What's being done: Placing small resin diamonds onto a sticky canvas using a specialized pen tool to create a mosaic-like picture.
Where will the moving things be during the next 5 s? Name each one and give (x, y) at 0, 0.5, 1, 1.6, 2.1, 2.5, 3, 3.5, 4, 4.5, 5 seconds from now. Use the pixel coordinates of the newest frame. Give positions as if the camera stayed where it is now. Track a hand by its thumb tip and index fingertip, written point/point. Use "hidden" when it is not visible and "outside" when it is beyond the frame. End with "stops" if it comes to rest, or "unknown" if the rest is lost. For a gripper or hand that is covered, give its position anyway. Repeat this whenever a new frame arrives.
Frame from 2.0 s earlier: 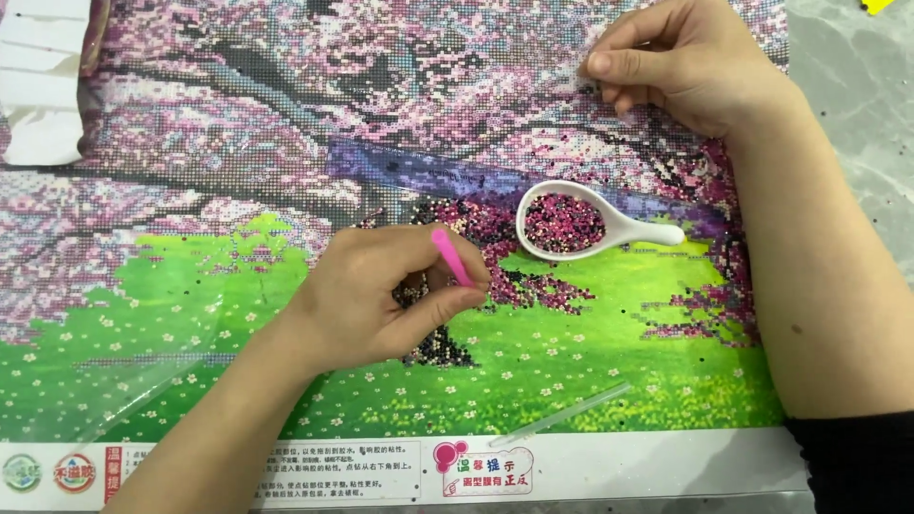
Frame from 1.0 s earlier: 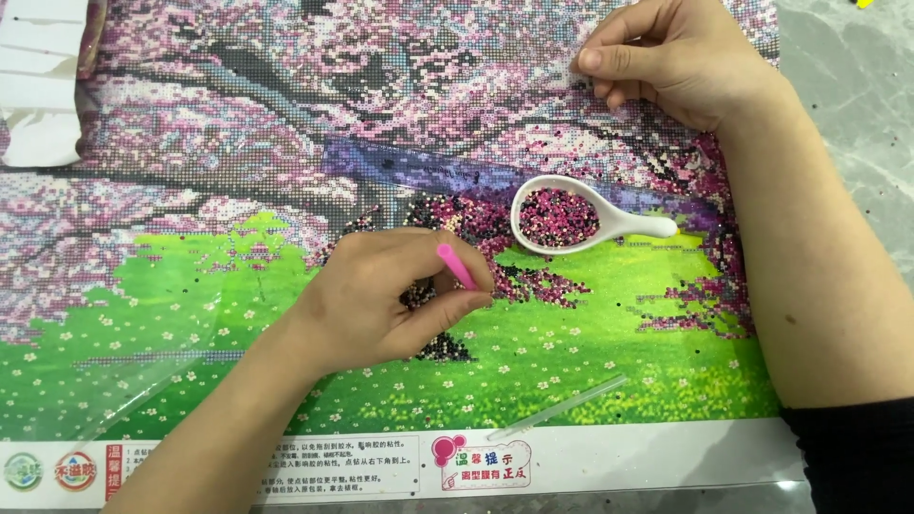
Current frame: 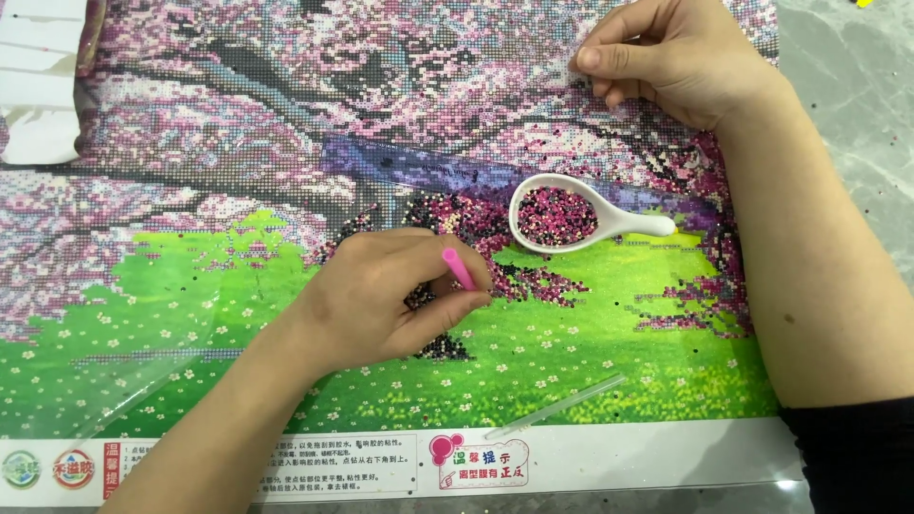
pink diamond painting pen: (458, 268) (469, 275) (465, 290) (452, 295) (457, 276) (464, 278) (460, 271) (469, 268) (483, 268) (484, 278) (487, 278)
left hand: (484, 297)/(483, 290) (494, 302)/(484, 292) (491, 304)/(481, 300) (481, 310)/(482, 307) (488, 311)/(482, 296) (491, 316)/(480, 298) (489, 310)/(480, 293) (487, 310)/(476, 298) (478, 306)/(448, 303) (476, 309)/(455, 294) (477, 311)/(456, 294)

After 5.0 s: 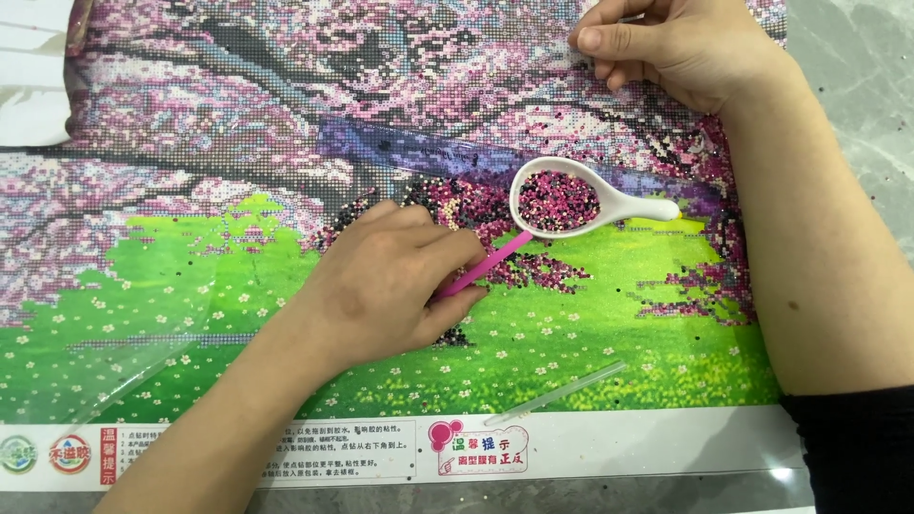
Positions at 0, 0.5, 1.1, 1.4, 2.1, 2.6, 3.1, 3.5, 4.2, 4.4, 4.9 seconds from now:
pink diamond painting pen: (487, 264) (489, 277) (495, 285) (503, 289) (511, 278) (509, 285) (506, 289) stops
left hand: (477, 297)/(456, 280) (485, 310)/(470, 279) (491, 313)/(478, 285) (491, 294)/(480, 279) (486, 280)/(476, 271) (490, 290)/(479, 276) (490, 294)/(474, 281) stops

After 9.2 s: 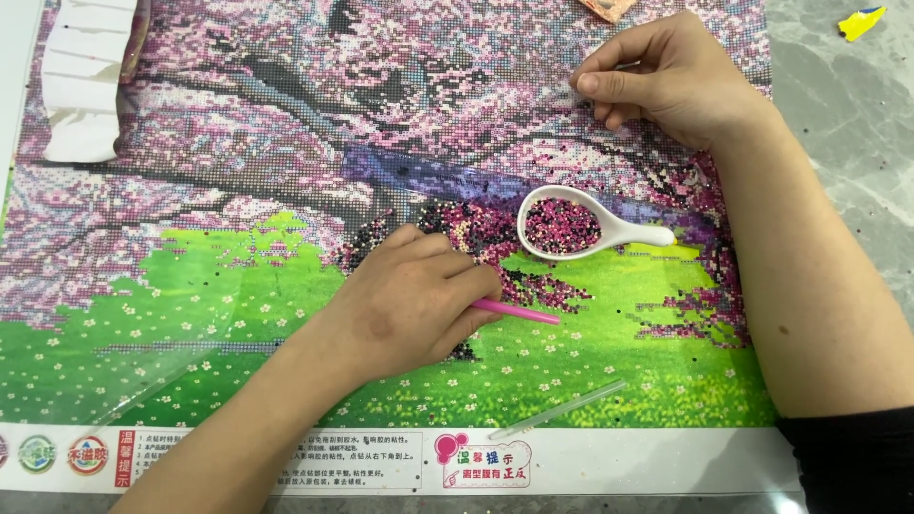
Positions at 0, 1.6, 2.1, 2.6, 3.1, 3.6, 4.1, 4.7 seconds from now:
pink diamond painting pen: (510, 311) hidden hidden (452, 197) (456, 238) (468, 283) (488, 323) (492, 366)
right hand: (581, 88)/(577, 83) (597, 85)/(587, 81) (599, 82)/(588, 79) (596, 82)/(585, 72) (587, 95)/(580, 84) (641, 123)/(656, 71) (586, 271)/(592, 243) (568, 313)/(563, 283)

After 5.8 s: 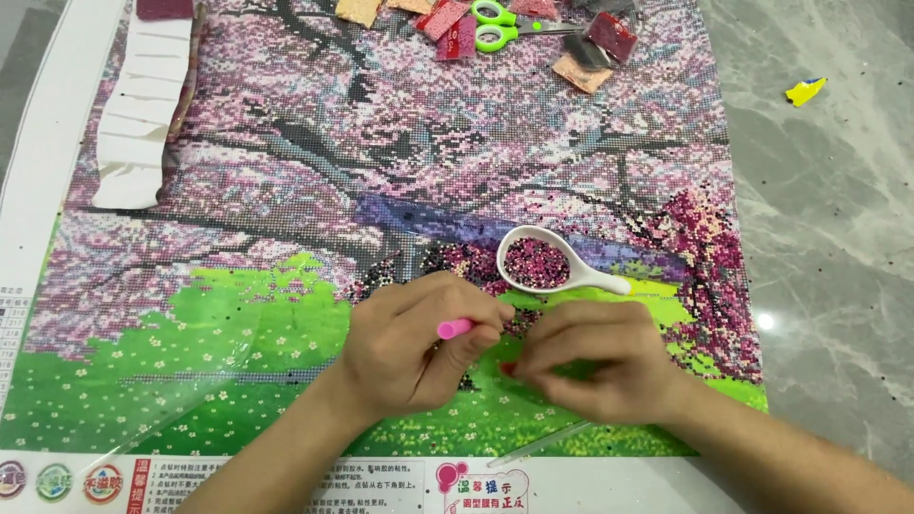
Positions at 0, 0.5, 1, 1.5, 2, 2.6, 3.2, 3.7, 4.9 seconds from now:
pink diamond painting pen: (460, 327) (486, 341) (473, 319) (505, 379) (508, 375) (499, 370) (503, 373) (513, 377) (512, 364)
white spoon of resin diamonds: (547, 264) (547, 264) (559, 280) (578, 375) stops
left hand: (490, 332)/(494, 330) (513, 338)/(517, 315) (509, 305)/(527, 288) (548, 375)/(551, 366) (543, 377)/(545, 373) (548, 373)/(530, 361) (553, 377)/(541, 361) (555, 384)/(547, 371) (544, 382)/(532, 366)
right hand: (518, 376)/(519, 373) (618, 292)/(646, 235) (601, 303)/(612, 290) (647, 418)/(639, 370) (651, 425)/(643, 376) stops

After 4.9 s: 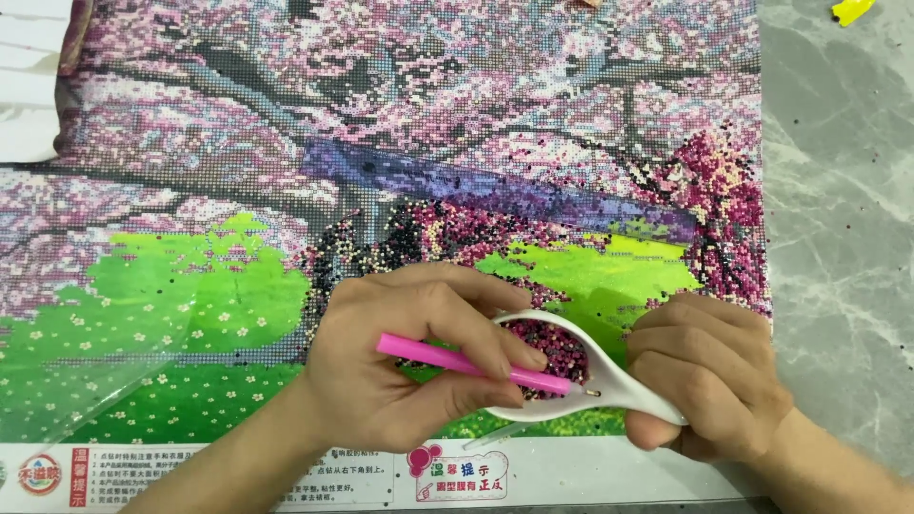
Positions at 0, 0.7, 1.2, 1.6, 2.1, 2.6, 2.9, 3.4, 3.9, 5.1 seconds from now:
pink diamond painting pen: (478, 366) (444, 310) (434, 255) (407, 213) (381, 192) (368, 171) (380, 175) (411, 194) (407, 188) (367, 168)
white spoon of resin diamonds: (564, 368) (591, 283) (633, 156) (628, 149) (622, 150) (622, 140) stops
translucent purple film strip: (498, 193) (498, 193) (498, 193) (498, 193) (498, 193) (498, 193) (507, 168) stops
left hand: (517, 390)/(504, 367) (472, 334)/(459, 311) (462, 273)/(476, 237) (433, 223)/(438, 194) (415, 202)/(410, 173) (395, 182)/(388, 148) (410, 190)/(406, 157) (432, 206)/(435, 189) (428, 203)/(434, 185) (404, 183)/(404, 159)
right hand: (644, 436)/(635, 363) (684, 325)/(665, 292) (704, 185)/(692, 188) (691, 172)/(679, 184) (680, 170)/(677, 175) (551, 322)/(551, 240) (556, 310)/(558, 218) (554, 306)/(555, 231) (449, 304)/(452, 219) (444, 305)/(461, 215)

